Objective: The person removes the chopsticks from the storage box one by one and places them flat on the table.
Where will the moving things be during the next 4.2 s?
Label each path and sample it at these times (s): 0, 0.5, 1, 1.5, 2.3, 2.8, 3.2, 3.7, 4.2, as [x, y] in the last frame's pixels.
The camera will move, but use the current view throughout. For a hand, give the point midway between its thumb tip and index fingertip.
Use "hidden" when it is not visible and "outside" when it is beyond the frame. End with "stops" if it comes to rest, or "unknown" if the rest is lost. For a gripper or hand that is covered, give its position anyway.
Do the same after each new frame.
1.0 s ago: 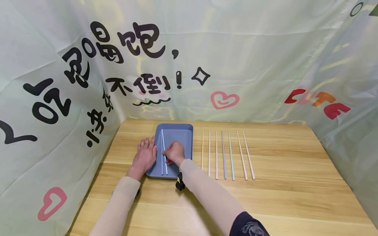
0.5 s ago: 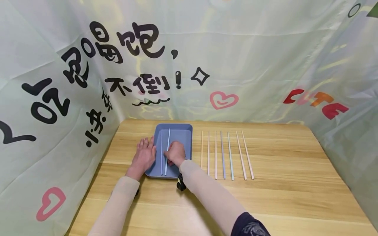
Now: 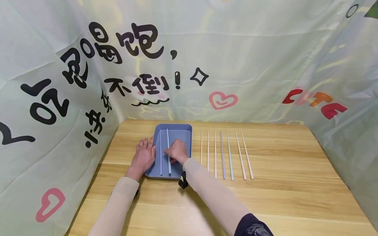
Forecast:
light blue chopstick: [169, 151] [172, 148] [186, 143] [205, 143] [238, 147] [249, 151] [253, 154] stops
right hand: [170, 153] [174, 148] [187, 143] [207, 143] [240, 147] [252, 151] [256, 153] [256, 154] [251, 145]

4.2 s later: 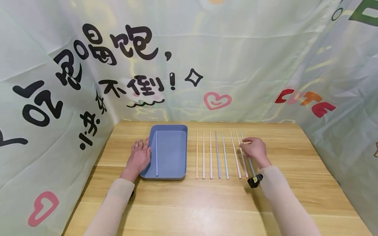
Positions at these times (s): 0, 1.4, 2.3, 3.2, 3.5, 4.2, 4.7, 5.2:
periwinkle blue chopstick: [157, 154] [157, 154] [158, 153] [162, 152] [164, 150] [171, 148] [193, 143] [217, 145]
right hand: [245, 144] [165, 151] [160, 155] [164, 153] [166, 151] [174, 147] [194, 141] [219, 141]

